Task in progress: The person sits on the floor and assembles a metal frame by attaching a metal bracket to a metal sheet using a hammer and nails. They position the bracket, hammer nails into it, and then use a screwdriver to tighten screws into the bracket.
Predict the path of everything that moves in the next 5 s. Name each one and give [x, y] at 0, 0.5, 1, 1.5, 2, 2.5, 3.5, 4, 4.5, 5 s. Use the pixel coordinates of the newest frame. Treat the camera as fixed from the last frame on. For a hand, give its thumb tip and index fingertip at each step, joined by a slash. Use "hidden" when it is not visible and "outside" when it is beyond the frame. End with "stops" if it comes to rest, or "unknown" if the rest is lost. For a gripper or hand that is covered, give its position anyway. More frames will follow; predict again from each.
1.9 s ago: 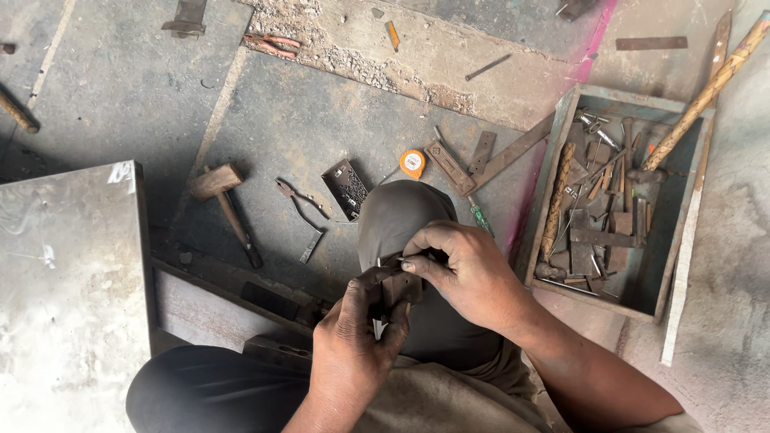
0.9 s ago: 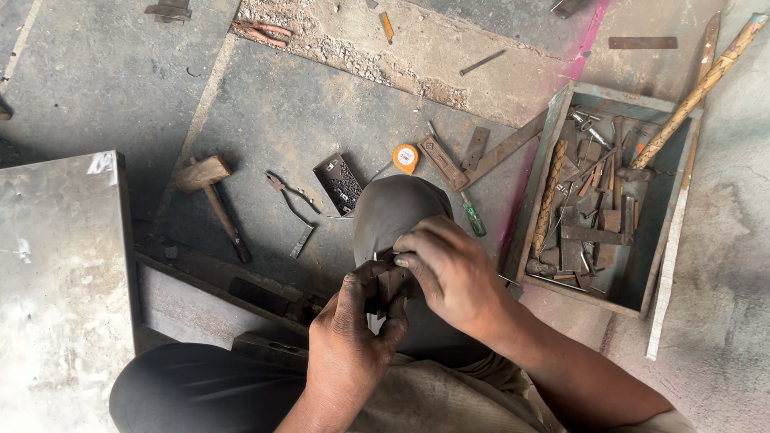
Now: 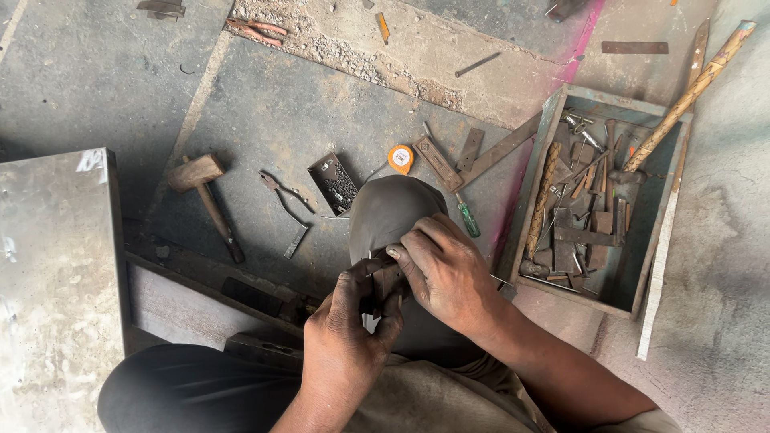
small square metal bracket: [383, 280] [383, 279] [383, 277] [388, 276] [382, 275] [377, 254] [388, 250] stops
small silver nail: hidden hidden hidden hidden hidden [457, 217] [410, 277] stops
left hand: [393, 305]/[363, 276] [397, 304]/[368, 267] [398, 302]/[369, 269] [400, 301]/[370, 262] [396, 295]/[368, 258] [373, 271]/[357, 249] [389, 277]/[361, 252] stops
right hand: [392, 252]/[402, 247] [389, 252]/[400, 243] [387, 248]/[403, 240] [397, 242]/[407, 239] [386, 246]/[399, 240] [456, 224]/[446, 210] [421, 284]/[415, 270] [414, 283]/[412, 270] [406, 292]/[421, 279] [409, 284]/[420, 273]

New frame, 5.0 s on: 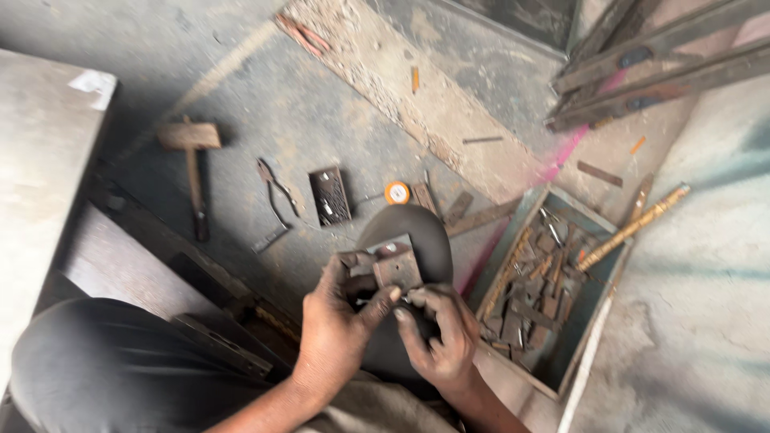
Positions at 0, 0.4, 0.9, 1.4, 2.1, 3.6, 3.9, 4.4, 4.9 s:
small square metal bracket: [395, 265] [396, 266] [404, 267] [410, 246] [380, 210] outside outside outside outside
large rectangular metal sheet panel: [41, 186] [41, 186] [41, 186] [41, 186] [41, 186] outside outside outside outside
left hand: [396, 291]/[374, 264] [400, 292]/[376, 260] [399, 308]/[380, 259] [395, 255]/[386, 233] [366, 271]/[331, 231] outside outside outside [156, 389]/[138, 385]
right hand: [403, 307]/[418, 299] [408, 303]/[417, 296] [423, 303]/[430, 296] [409, 236]/[423, 226] [414, 215]/[438, 177] [145, 184]/[103, 147] [148, 180]/[90, 142] [116, 165]/[67, 108] [135, 186]/[99, 139]

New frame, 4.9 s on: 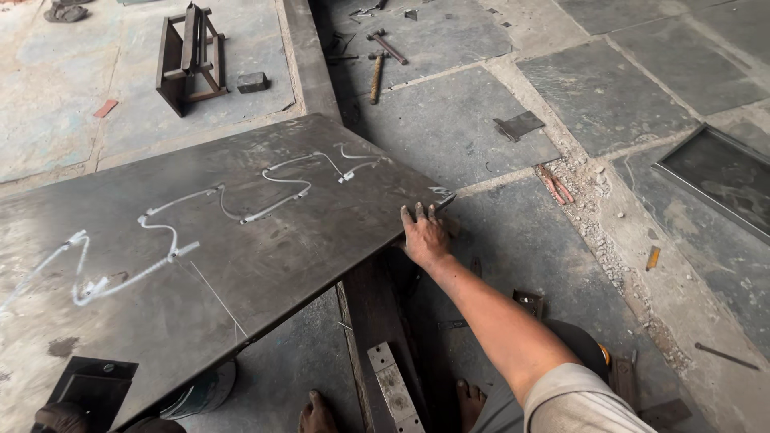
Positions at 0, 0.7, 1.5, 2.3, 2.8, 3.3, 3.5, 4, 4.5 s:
small square metal bracket: [94, 387] outside hidden outside [460, 265] [512, 353] [503, 335] [446, 300] [346, 286]
large rectangular metal sheet panel: [180, 259] [167, 235] [229, 112] [291, 30] [488, 218] [326, 267] [332, 266] [306, 252] [306, 257]
right hand: [402, 240]/[403, 205] [412, 278]/[417, 262] [326, 288]/[358, 279] unknown

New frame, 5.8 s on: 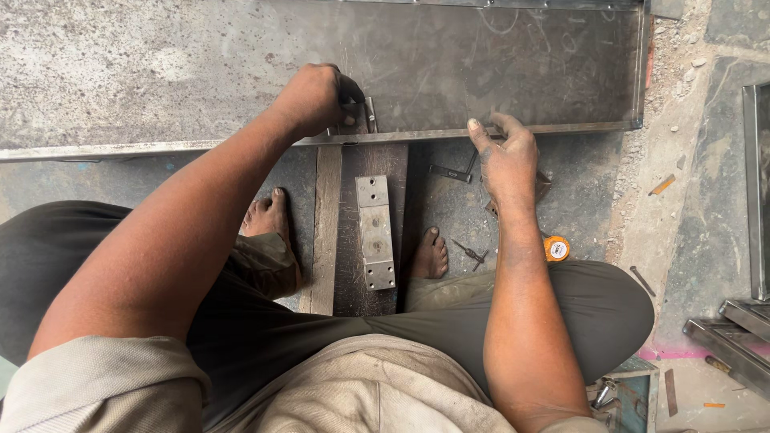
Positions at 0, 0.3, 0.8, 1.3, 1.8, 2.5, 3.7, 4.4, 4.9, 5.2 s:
large rectangular metal sheet panel: [325, 60] [316, 79] stops
left hand: [351, 120]/[360, 100] [348, 117]/[360, 100] [350, 116]/[364, 99] [344, 108]/[363, 96] [350, 119]/[361, 99] [347, 123]/[360, 102] [318, 125]/[329, 118] [325, 122]/[330, 118] [315, 123]/[328, 119] [320, 116]/[328, 111]
right hand: [469, 124]/[493, 116] [455, 128]/[472, 116] [401, 134]/[399, 110] [374, 121]/[373, 110] [371, 123]/[373, 111] [374, 124]/[377, 116] [369, 124]/[375, 123] [371, 123]/[374, 122] [372, 123]/[370, 117] [376, 123]/[374, 115]

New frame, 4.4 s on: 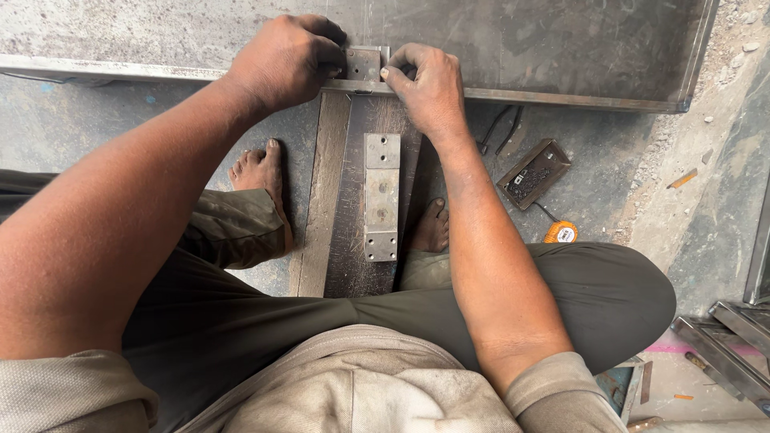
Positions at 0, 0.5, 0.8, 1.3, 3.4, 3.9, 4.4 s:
large rectangular metal sheet panel: [355, 29] [355, 29] [355, 29] [358, 15] hidden hidden [427, 64]
left hand: [334, 65]/[341, 61] [323, 66]/[338, 62] [329, 57]/[339, 52] [326, 104]/[372, 31] unknown
right hand: [387, 72]/[391, 72] [388, 72]/[386, 65] [392, 74]/[391, 63] [387, 92]/[402, 82] unknown

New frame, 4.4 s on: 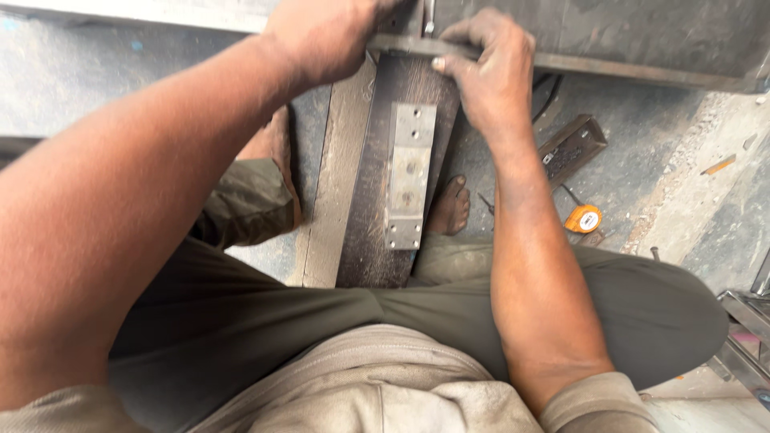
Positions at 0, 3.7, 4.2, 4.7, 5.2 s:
large rectangular metal sheet panel: [481, 18] outside stops
hammer with long yellowish handle: hidden hidden hidden [751, 330] outside
right hand: [438, 62]/[448, 36] [604, 382]/[606, 382] [662, 346]/[666, 348] [735, 289]/[741, 285] outside

